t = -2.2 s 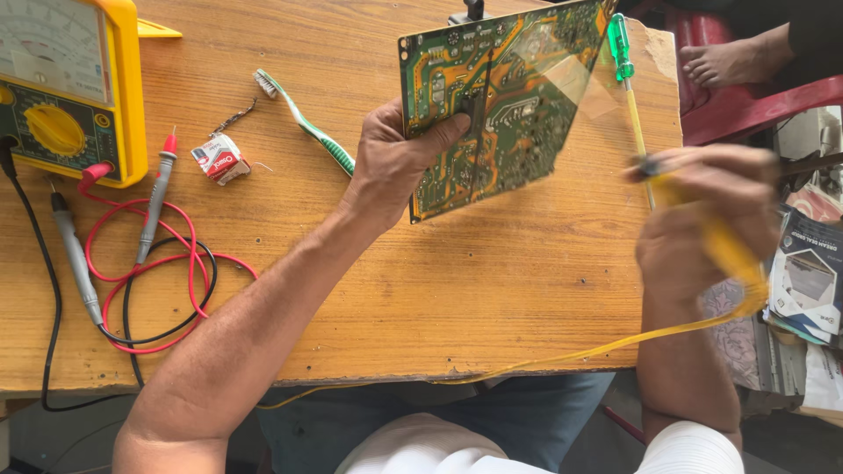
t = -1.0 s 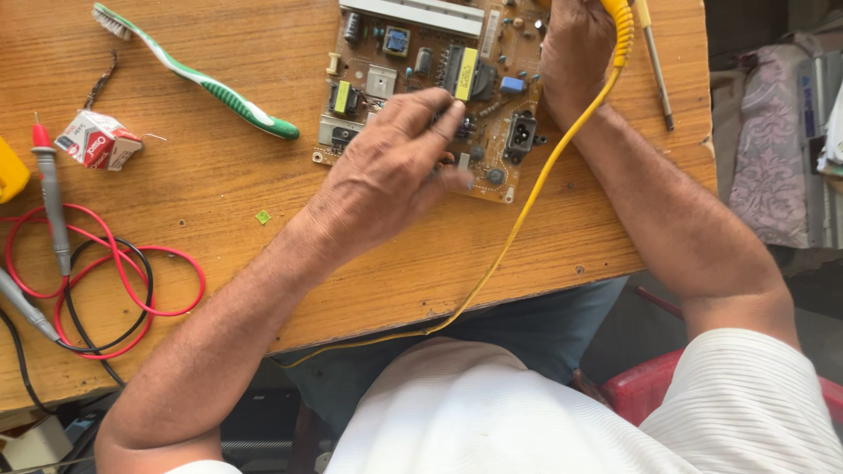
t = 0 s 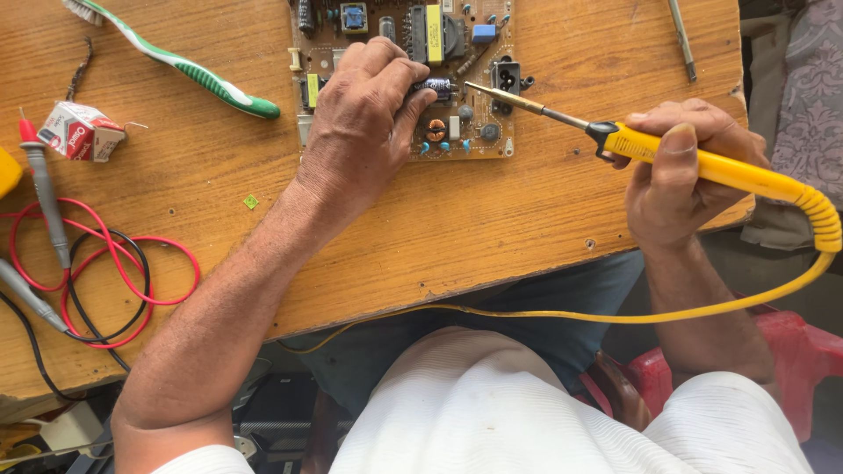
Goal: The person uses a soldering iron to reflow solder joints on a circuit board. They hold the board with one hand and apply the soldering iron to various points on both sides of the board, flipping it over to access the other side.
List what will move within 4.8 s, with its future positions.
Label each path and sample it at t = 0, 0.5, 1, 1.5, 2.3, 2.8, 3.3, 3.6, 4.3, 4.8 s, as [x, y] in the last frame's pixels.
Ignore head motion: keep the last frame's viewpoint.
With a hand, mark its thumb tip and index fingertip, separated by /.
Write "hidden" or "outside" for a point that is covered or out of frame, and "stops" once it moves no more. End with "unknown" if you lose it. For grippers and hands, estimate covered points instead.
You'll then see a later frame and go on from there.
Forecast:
circuit board: [402, 59] [402, 59] [402, 59] [402, 59] [401, 54] [399, 53] [401, 54] [394, 56] [381, 63] [383, 71]
yellow soldering iron: [652, 149] [648, 145] [634, 151] [626, 161] [632, 149] [631, 143] [643, 131] [636, 119] [624, 116] [614, 111]
left hand: [431, 96]/[420, 78] [434, 97]/[424, 77] [440, 95]/[430, 79] [443, 94]/[429, 88] [430, 75]/[434, 75] [433, 82]/[425, 88] [427, 81]/[432, 78] [404, 88]/[428, 70] [398, 89]/[401, 86] [399, 88]/[406, 86]
right hand: [679, 137]/[648, 126] [662, 128]/[635, 122] [652, 128]/[634, 123] [634, 137]/[619, 130] [640, 126]/[626, 120] [638, 117]/[623, 109] [648, 106]/[633, 105] [644, 92]/[631, 97] [625, 82]/[613, 87] [610, 82]/[604, 91]

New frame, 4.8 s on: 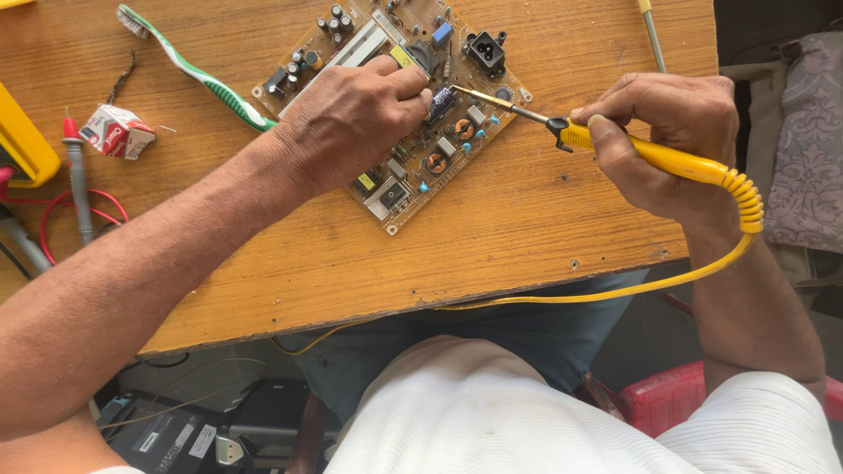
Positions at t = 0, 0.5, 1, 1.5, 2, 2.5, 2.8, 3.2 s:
circuit board: [393, 92] [391, 91] [394, 84] [394, 82] [397, 77] [386, 74] [375, 82] [368, 77]
yellow soldering iron: [602, 141] [603, 134] [612, 137] [564, 193] [619, 167] [668, 75] [651, 75] [658, 63]
left hand: [406, 108]/[413, 107] [447, 146]/[427, 92] [442, 190]/[430, 95] [436, 188]/[431, 100] [449, 144]/[430, 98] [432, 109]/[423, 98] [425, 103]/[417, 93] [413, 94]/[403, 71]
right hand: [599, 115]/[593, 122] [601, 115]/[592, 115] [607, 120]/[595, 118] [553, 183]/[550, 172] [608, 149]/[611, 131] [673, 73]/[665, 50] [641, 98]/[655, 46] [650, 86]/[656, 40]

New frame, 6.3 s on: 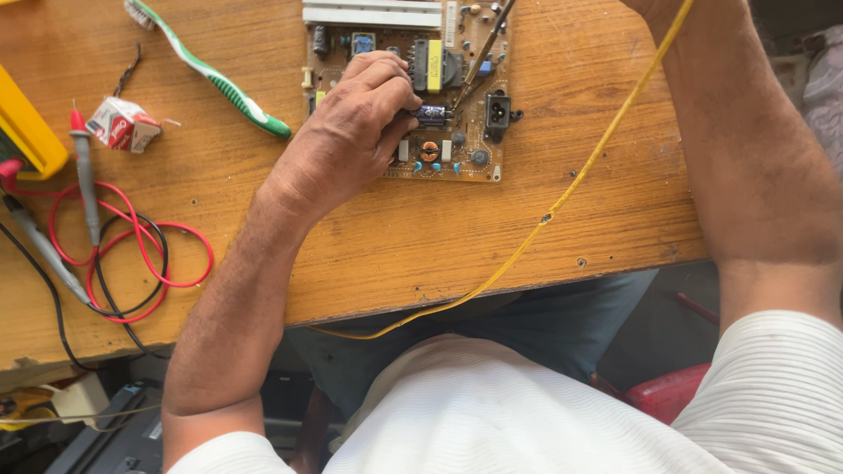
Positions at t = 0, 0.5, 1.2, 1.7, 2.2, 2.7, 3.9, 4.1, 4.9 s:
circuit board: [406, 72] [410, 73] [397, 97] stops
yellow soldering iron: hidden hidden outside [393, 64] [422, 41] [435, 42] [446, 32] stops
left hand: [416, 125]/[411, 107] [427, 120]/[420, 107] [445, 47]/[471, 43] [390, 19]/[414, 53] [438, 25]/[455, 70] [453, 18]/[464, 63] [458, 15]/[471, 45] [458, 18]/[468, 32] [459, 13]/[463, 26]

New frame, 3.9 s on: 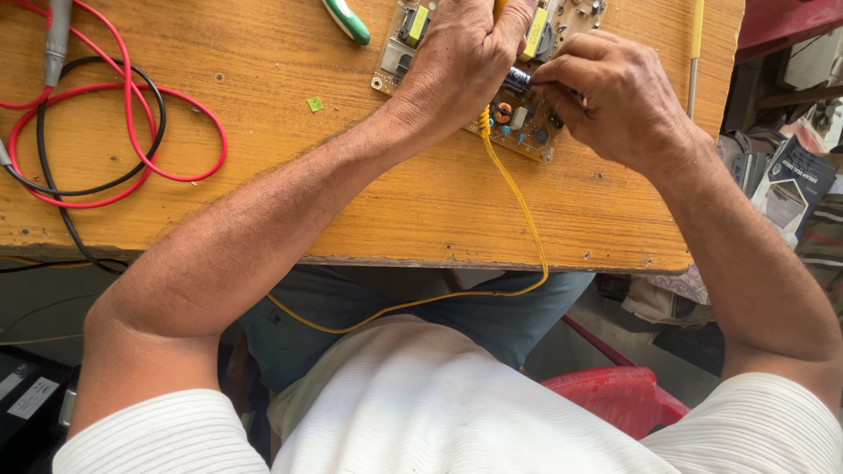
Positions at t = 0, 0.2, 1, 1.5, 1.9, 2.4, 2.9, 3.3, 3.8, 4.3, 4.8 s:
yellow soldering iron: [499, 11] [500, 11] [503, 8] [501, 8] [502, 9] [496, 5] outside [503, 8] [505, 14] [498, 15] [465, 19]
left hand: outside/[512, 34] [524, 0]/[516, 20] outside/[516, 12] [525, 4]/[514, 16] [528, 3]/[515, 18] outside/[510, 14] outside/[509, 3] [529, 2]/outside [531, 9]/[522, 0] [528, 4]/[517, 12] outside/[485, 31]
right hand: [544, 92]/[544, 82] [542, 91]/[545, 77] [543, 88]/[548, 75] [540, 88]/[546, 79] [536, 84]/[541, 87] [535, 87]/[540, 79] [531, 92]/[537, 78] [549, 105]/[532, 82] [544, 102]/[535, 81] [551, 99]/[530, 78] [537, 82]/[521, 65]

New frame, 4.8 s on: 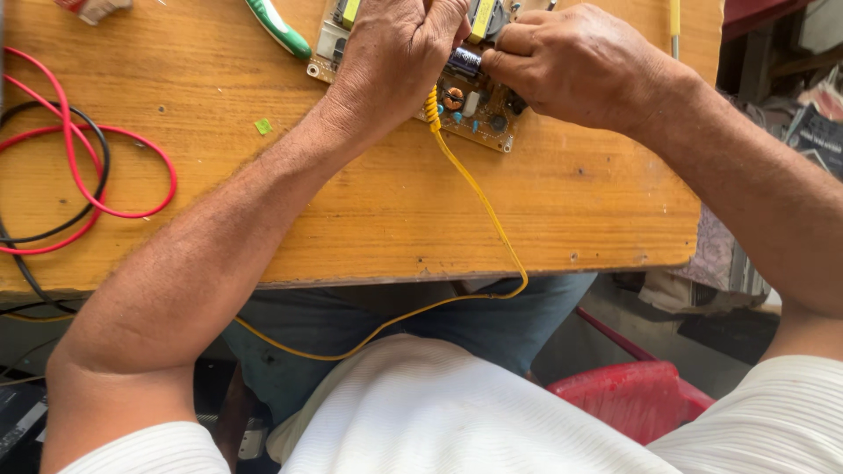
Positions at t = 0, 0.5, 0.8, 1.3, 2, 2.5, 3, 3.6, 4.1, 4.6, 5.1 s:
circuit board: [432, 42] [432, 42] [432, 42] [434, 8] outside [398, 3] [403, 0] stops
yellow soldering iron: [429, 20] outside [491, 19] [650, 86] [647, 67] [619, 68] [620, 66] [623, 65] [626, 62] [615, 83] [619, 79]
left hand: outside/[453, 30] outside [511, 42]/outside [450, 43]/[437, 16] [436, 44]/[409, 34] [426, 43]/[399, 40] [434, 46]/[408, 31] [441, 53]/[421, 18] [441, 55]/[419, 31] [439, 58]/[416, 36] [434, 57]/[413, 36]
right hand: [515, 76]/[496, 60] [507, 14]/outside [480, 39]/outside [653, 83]/[659, 62] [670, 45]/[652, 56] [641, 40]/[617, 66] [635, 40]/[610, 66] [642, 38]/[613, 69] [647, 41]/[611, 74] [625, 64]/[600, 77] [628, 64]/[618, 66]

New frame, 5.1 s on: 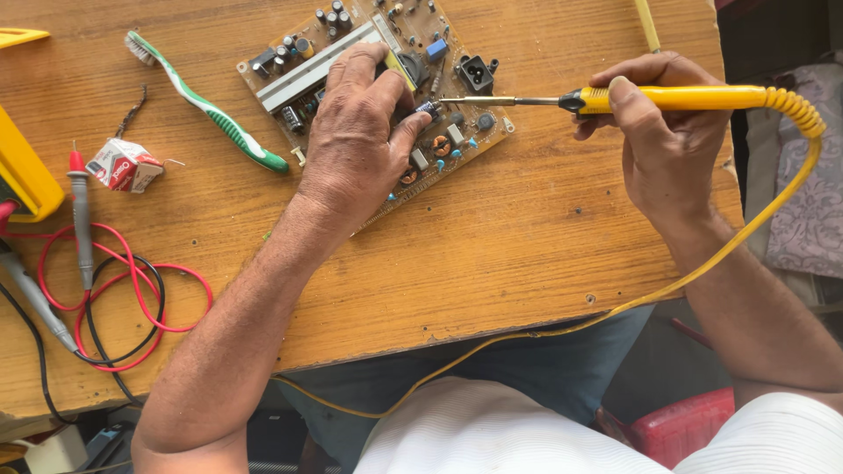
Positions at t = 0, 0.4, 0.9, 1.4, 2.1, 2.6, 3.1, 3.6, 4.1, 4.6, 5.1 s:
yellow soldering iron: [616, 100] [602, 103] [602, 102] [603, 111] [602, 130] [590, 132] [590, 133] [611, 131] [612, 125] [615, 117] [615, 149]
left hand: [428, 122]/[404, 110] [421, 122]/[409, 110] [420, 123]/[405, 116] [423, 121]/[409, 112] [427, 119]/[414, 112] [424, 119]/[411, 110] [425, 121]/[413, 114] [422, 126]/[410, 113] [424, 125]/[410, 114] [427, 124]/[413, 113] [435, 120]/[420, 115]
right hand: [621, 84]/[612, 88] [603, 85]/[592, 96] [607, 83]/[590, 94] [606, 92]/[583, 103] [595, 109]/[580, 121] [568, 106]/[565, 119] [563, 107]/[567, 111] [595, 99]/[588, 107] [596, 89]/[584, 102] [604, 82]/[586, 96] [600, 115]/[585, 123]

